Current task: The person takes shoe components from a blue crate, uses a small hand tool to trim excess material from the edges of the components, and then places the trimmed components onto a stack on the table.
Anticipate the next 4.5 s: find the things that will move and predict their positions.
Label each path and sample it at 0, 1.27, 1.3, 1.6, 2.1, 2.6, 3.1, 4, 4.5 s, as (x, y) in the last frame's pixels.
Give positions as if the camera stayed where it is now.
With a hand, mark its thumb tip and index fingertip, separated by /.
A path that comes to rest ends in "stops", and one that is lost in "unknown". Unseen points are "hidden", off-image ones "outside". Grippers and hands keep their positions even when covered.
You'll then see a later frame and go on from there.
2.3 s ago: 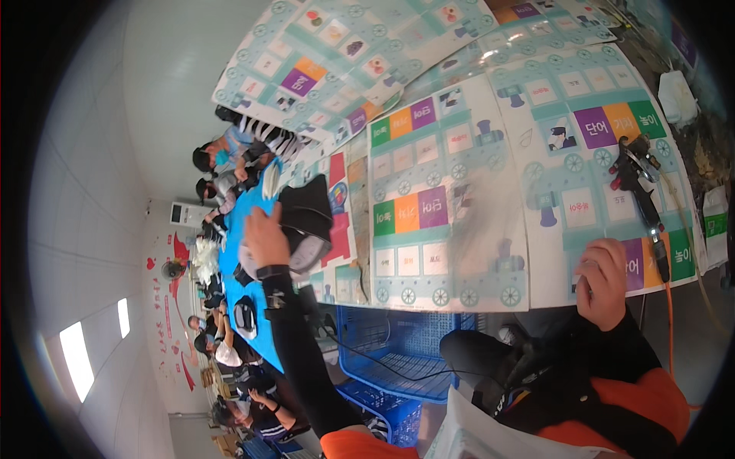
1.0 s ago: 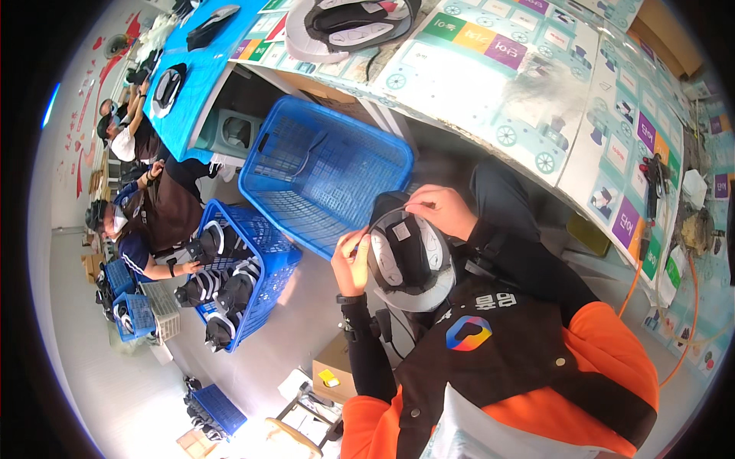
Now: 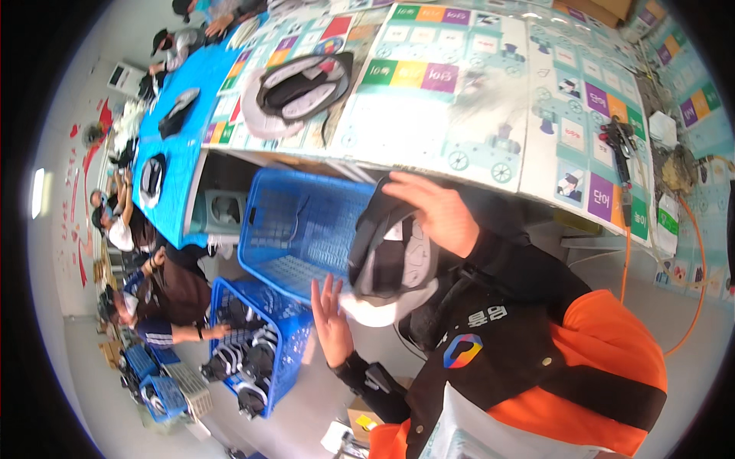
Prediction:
black shoe upper with grey lining: (390, 252) (471, 79) stops
black and red spray gun tool: (618, 146) (551, 124) (546, 126) (538, 125) (537, 119) (528, 119) (533, 129) (546, 115) (541, 122)
left hand: (336, 317)/(318, 281) (508, 67)/(503, 52) (509, 69)/(504, 54) (507, 70)/(501, 55) (511, 74)/(497, 58) (499, 76)/(491, 58) (501, 76)/(493, 56) stops
right hand: (418, 211)/(391, 189) (547, 147)/(547, 142) (540, 150)/(539, 147) (543, 142)/(537, 138) (544, 133)/(538, 134) (537, 140)/(529, 137) (542, 151)/(532, 147) (549, 133)/(544, 129) (544, 134)/(543, 135)

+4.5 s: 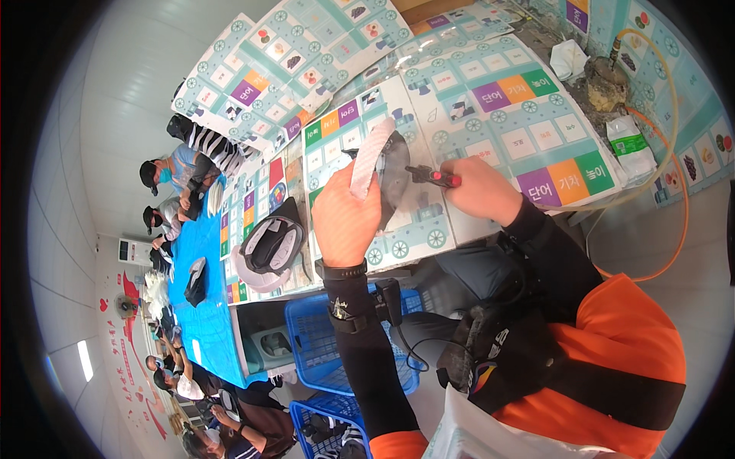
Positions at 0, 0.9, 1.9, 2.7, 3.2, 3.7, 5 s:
black shoe upper with grey lining: (385, 168) (313, 257) (200, 288) stops
black shoe upper with grey lining: (269, 247) hidden (290, 307) (431, 348) (412, 357) (362, 332) (359, 179)
black and red spray gun tool: (436, 178) (526, 122) (530, 121) (530, 121) (530, 121) (530, 121) (448, 156)
left hand: (373, 178)/(362, 166) (259, 313)/(254, 305) (269, 324)/(258, 319) (389, 355)/(388, 353) (370, 360)/(379, 351) (351, 395)/(347, 375) (351, 169)/(345, 169)
right hand: (447, 183)/(450, 182) (535, 136)/(530, 115) (389, 286)/(366, 270) (393, 324)/(394, 322) (378, 349)/(358, 337) (369, 266)/(352, 255) (456, 175)/(451, 165)

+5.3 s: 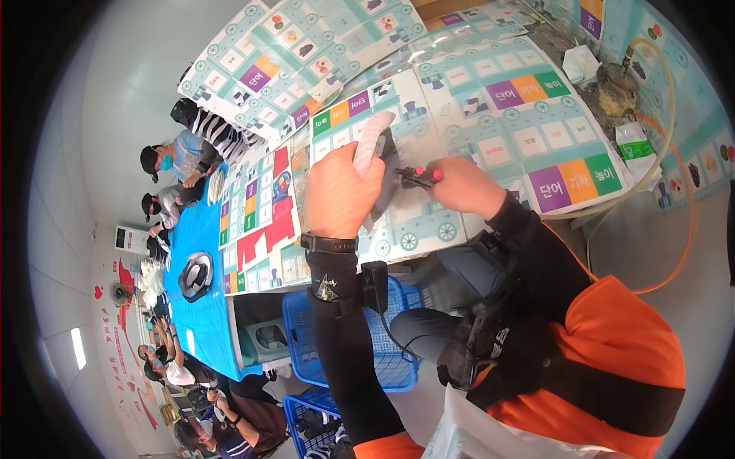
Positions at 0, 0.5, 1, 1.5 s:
black and red spray gun tool: (420, 177) (414, 174) (404, 182) (412, 181)
left hand: (373, 160)/(363, 161) (369, 163)/(360, 164) (365, 168)/(354, 163) (361, 169)/(353, 164)
right hand: (437, 185)/(438, 188) (430, 184)/(430, 187) (418, 187)/(418, 186) (422, 192)/(421, 192)

